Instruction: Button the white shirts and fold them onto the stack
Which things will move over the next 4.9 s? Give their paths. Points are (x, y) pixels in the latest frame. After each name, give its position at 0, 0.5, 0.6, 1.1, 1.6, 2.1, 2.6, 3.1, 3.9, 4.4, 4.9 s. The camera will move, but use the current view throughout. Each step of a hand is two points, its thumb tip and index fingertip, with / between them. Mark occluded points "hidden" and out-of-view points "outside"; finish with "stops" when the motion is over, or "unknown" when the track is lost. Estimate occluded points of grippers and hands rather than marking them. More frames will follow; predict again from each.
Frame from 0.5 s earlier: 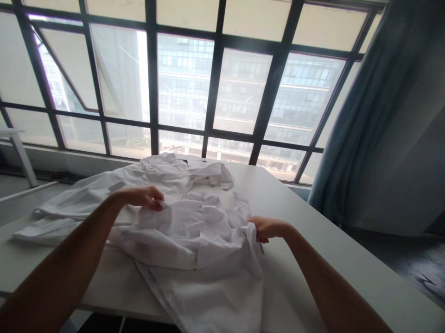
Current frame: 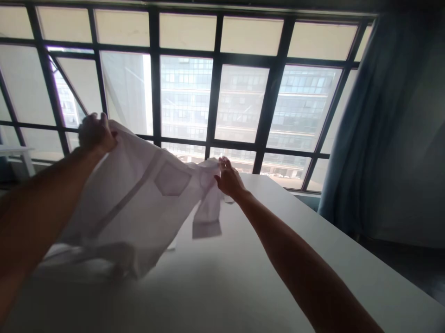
white button-up shirt: (143, 199) (132, 211) (132, 211) (132, 211) (132, 211) (132, 211) (130, 216) (194, 289) (182, 295) (211, 285) (222, 273)
right hand: (213, 179)/(214, 174) (223, 248)/(223, 246) (228, 247)/(228, 247) (234, 250)/(231, 247) (235, 252)/(231, 249) (235, 253)/(231, 251) (235, 253)/(231, 250) (241, 239)/(237, 233) (225, 263)/(221, 261) (291, 224)/(294, 219) (253, 238)/(256, 229)

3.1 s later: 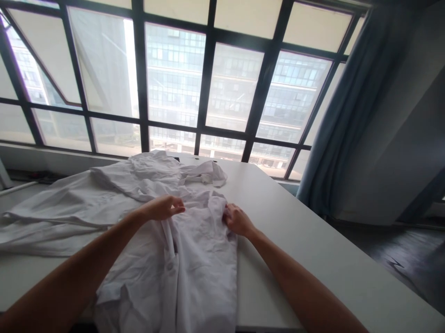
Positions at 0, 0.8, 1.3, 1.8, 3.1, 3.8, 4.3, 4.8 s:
white button-up shirt: (181, 254) (169, 260) (196, 252) (207, 243) (208, 225) (214, 231) (205, 246) (203, 257)
left hand: (187, 211)/(183, 213) (175, 217)/(175, 211) (182, 213)/(182, 209) (179, 222)/(182, 211) (188, 252)/(197, 233) (209, 274)/(222, 279) (173, 260)/(191, 233) (181, 244)/(190, 228)
right hand: (225, 215)/(221, 210) (209, 234)/(205, 233) (269, 202)/(272, 199) (236, 214)/(239, 208) (236, 220)/(225, 214) (225, 235)/(221, 226) (230, 258)/(218, 237) (229, 234)/(226, 226)

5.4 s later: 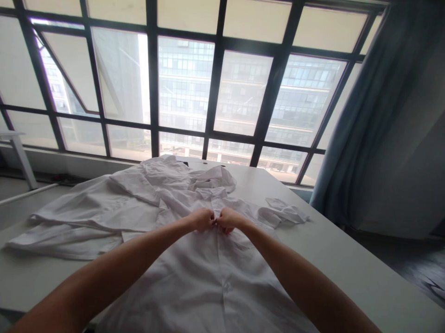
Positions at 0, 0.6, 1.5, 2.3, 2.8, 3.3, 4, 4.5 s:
white button-up shirt: (216, 264) (219, 263) (216, 266) (215, 265) (218, 261) (219, 253) stops
left hand: (214, 223)/(213, 225) (219, 225)/(214, 227) (225, 216)/(215, 226) (214, 221)/(215, 214) (214, 216)/(210, 219) unknown
right hand: (216, 225)/(220, 227) (222, 222)/(222, 225) (216, 221)/(218, 224) (221, 220)/(220, 219) (213, 217)/(222, 219) (220, 212)/(220, 213) (219, 212)/(219, 212) (216, 211)/(217, 212)

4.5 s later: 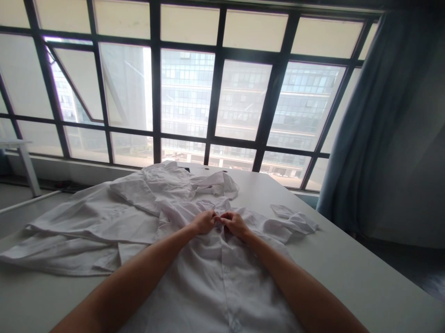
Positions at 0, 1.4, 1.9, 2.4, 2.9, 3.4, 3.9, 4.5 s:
left hand: (219, 217)/(218, 220) (219, 219)/(222, 220) (220, 219)/(225, 217) (220, 220)/(220, 221) (218, 218)/(219, 220) (215, 218)/(218, 221) (206, 220)/(207, 214) (204, 209)/(204, 208)
right hand: (218, 219)/(219, 220) (223, 223)/(223, 224) (216, 222)/(221, 225) (220, 220)/(220, 222) (221, 220)/(220, 223) (222, 219)/(220, 223) (230, 220)/(234, 213) (230, 208)/(228, 203)

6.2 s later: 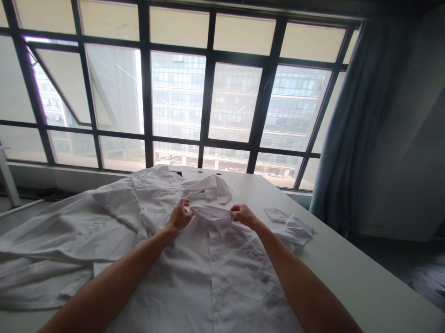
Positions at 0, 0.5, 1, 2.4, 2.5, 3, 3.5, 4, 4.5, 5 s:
white button-up shirt: (211, 273) (212, 277) (211, 275) (211, 276) (211, 275) (212, 277) (211, 278) (211, 280) (211, 276) (211, 262)
left hand: (191, 210)/(191, 204) (193, 209)/(194, 212) (212, 215)/(211, 216) (213, 220)/(215, 221) (211, 216)/(212, 217) (196, 213)/(197, 211) (198, 207)/(198, 213) (203, 216)/(202, 213) (200, 206)/(197, 202) (180, 200)/(177, 199)
right hand: (233, 216)/(229, 215) (235, 221)/(227, 212) (228, 219)/(226, 212) (218, 211)/(218, 213) (221, 209)/(220, 212) (224, 208)/(224, 214) (230, 203)/(232, 211) (232, 205)/(229, 207) (234, 205)/(238, 210) (254, 216)/(254, 214)

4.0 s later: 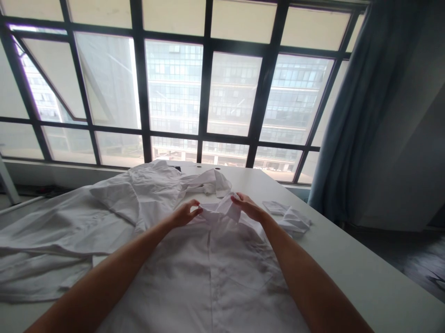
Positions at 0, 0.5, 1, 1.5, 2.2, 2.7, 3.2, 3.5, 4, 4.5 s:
white button-up shirt: (211, 270) (210, 266) (211, 254) (211, 240) (210, 252) (210, 261) (211, 264) (208, 260) (208, 268) (208, 266)
left hand: (202, 209)/(201, 206) (198, 200)/(196, 196) (179, 193)/(175, 193) (185, 181)/(183, 171) unknown
right hand: (231, 197)/(228, 200) (232, 198)/(237, 202) (253, 208)/(253, 206) (238, 193)/(243, 186) (243, 233)/(245, 220) (244, 235)/(246, 224) (246, 229)/(244, 213) (242, 235)/(237, 223) (242, 250)/(246, 256) unknown

